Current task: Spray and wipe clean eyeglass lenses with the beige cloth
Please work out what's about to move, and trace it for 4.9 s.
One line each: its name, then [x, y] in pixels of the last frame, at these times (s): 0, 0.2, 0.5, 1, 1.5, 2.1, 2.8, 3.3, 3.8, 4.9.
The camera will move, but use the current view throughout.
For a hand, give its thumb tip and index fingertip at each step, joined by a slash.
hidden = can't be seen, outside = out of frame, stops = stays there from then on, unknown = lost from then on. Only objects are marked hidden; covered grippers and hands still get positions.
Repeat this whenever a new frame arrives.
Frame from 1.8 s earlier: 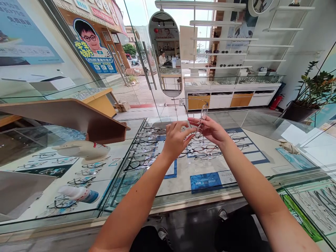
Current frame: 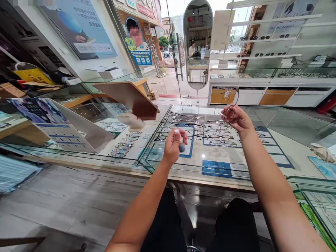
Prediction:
thin metal-framed eyeglasses: [230, 105] [228, 105] [227, 106] [227, 106] [228, 105] [228, 105] [228, 103] [218, 105] [202, 112] [211, 108]
small white spray bottle: [180, 141] [184, 143] [191, 146] [192, 146] [192, 146] [192, 146] [196, 118] [197, 111] [194, 110] [198, 112]
left hand: [180, 131]/[184, 134] [184, 137]/[188, 141] [190, 140]/[194, 142] [181, 135]/[188, 134] [142, 132]/[141, 130] [148, 136]/[145, 131] [201, 114]/[201, 112] [190, 98]/[200, 115] [199, 107]/[196, 113] [204, 112]/[200, 116]
right hand: [233, 108]/[231, 107] [229, 109]/[229, 108] [228, 110]/[228, 110] [227, 110]/[227, 110] [228, 110]/[228, 109] [229, 109]/[229, 109] [230, 107]/[229, 108] [220, 108]/[220, 110] [206, 115]/[207, 118] [213, 108]/[214, 111]

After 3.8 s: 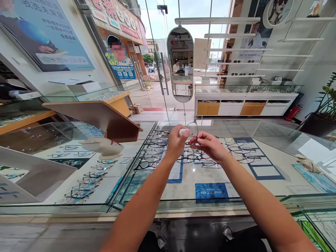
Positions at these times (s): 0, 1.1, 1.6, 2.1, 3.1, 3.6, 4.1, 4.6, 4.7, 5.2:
thin metal-framed eyeglasses: [193, 135] [203, 129] [204, 129] [208, 128] [239, 122] outside outside outside outside [291, 175]
small white spray bottle: [184, 133] [188, 136] [181, 131] [159, 139] [124, 151] stops
beige cleaning cloth: [308, 165] [308, 165] [308, 165] [308, 165] [308, 165] [308, 165] [319, 164] [286, 187] [258, 191] [194, 246]
left hand: [189, 129]/[186, 135] [195, 134]/[191, 138] [186, 128]/[184, 133] unknown
right hand: [198, 139]/[198, 140] [205, 130]/[205, 132] [207, 128]/[206, 129] [210, 126]/[211, 127] [240, 115]/[242, 118] outside outside outside outside [280, 167]/[283, 169]

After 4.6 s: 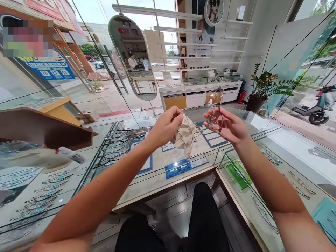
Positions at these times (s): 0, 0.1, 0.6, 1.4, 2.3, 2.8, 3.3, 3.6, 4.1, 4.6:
thin metal-framed eyeglasses: [215, 110] [205, 115] [214, 135] [215, 133] [205, 143] stops
beige cleaning cloth: [184, 134] [172, 141] [136, 181] [147, 179] [164, 166] [169, 171] [173, 172] [168, 174] [150, 199] [161, 200]
left hand: [183, 116]/[181, 120] [169, 122]/[167, 126] [141, 158]/[136, 162] [140, 163]/[132, 171] [145, 187]/[136, 194] [143, 193]/[136, 188] [142, 190]/[148, 185] [134, 192]/[135, 182] [117, 194]/[113, 186] [132, 211]/[136, 199]
right hand: [218, 108]/[217, 110] [208, 114]/[207, 116] [209, 131]/[211, 133] [215, 131]/[217, 133] [168, 139]/[176, 142] [169, 139]/[179, 138] [174, 142]/[182, 140] [182, 145]/[185, 144] [177, 174]/[176, 178] [188, 173]/[192, 169]

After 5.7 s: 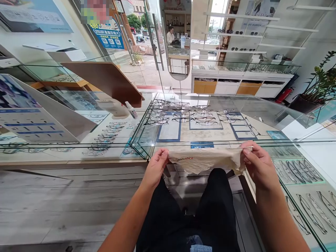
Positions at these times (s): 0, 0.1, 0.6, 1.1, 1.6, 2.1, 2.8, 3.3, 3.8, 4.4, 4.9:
beige cleaning cloth: [205, 160] [208, 178] [177, 182] [175, 189] [192, 176] [190, 183] [183, 187] [187, 185] [188, 186] [184, 183] [167, 164]
left hand: [168, 152]/[168, 157] [160, 148]/[162, 152] [181, 137]/[191, 149] [189, 161]/[198, 135] [193, 172]/[192, 164] [193, 160]/[190, 166] [193, 164]/[185, 172] [192, 171]/[184, 176] [190, 164]/[187, 167] [181, 157]/[179, 163] [176, 147]/[171, 151]
right hand: [247, 153]/[245, 155] [258, 203]/[253, 205] [180, 185]/[179, 186] [183, 174]/[191, 175] [193, 166]/[197, 155] [191, 173]/[198, 165] [191, 173]/[193, 172] [187, 173]/[189, 166] [188, 166]/[190, 168] [182, 179]/[189, 176] [178, 181]/[181, 169]

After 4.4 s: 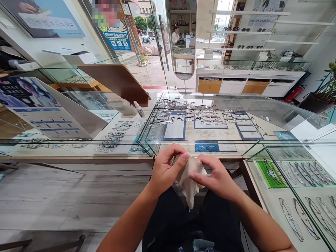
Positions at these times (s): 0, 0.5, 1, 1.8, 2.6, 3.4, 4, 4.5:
beige cleaning cloth: [190, 178] [174, 160] [172, 166] [171, 159] [165, 163] [160, 166] [160, 166] [156, 166]
left hand: [187, 153]/[185, 159] [183, 143]/[178, 147] [184, 141]/[181, 145] [173, 136]/[169, 139] [148, 143]/[145, 144] [136, 145]/[127, 148] [131, 148]/[122, 151] [125, 149]/[117, 153]
right hand: [188, 175]/[194, 172] [184, 177]/[187, 165] [175, 169]/[178, 166] [182, 165]/[185, 169] [187, 168]/[185, 161] [189, 168]/[195, 175] [189, 170]/[191, 169] [189, 168]/[190, 172]

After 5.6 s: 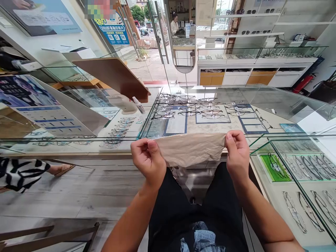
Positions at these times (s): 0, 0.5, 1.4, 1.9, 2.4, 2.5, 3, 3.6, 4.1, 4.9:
beige cleaning cloth: [191, 149] [200, 135] [198, 131] [199, 130] [198, 131] [198, 131] [198, 131] [198, 131] stops
left hand: [152, 142]/[150, 144] [174, 122]/[174, 126] [186, 132]/[184, 131] [189, 142]/[196, 135] [186, 143]/[194, 135] [186, 143]/[194, 135] [186, 142]/[194, 135] [186, 141]/[193, 136] [186, 142]/[193, 136] [180, 142]/[188, 136]
right hand: [229, 136]/[226, 139] [228, 120]/[225, 122] [210, 129]/[212, 125] [201, 141]/[196, 133] [212, 142]/[205, 133] [213, 141]/[207, 134] [207, 141]/[200, 136] [216, 141]/[210, 139] [221, 143]/[215, 140] [216, 146]/[217, 148]

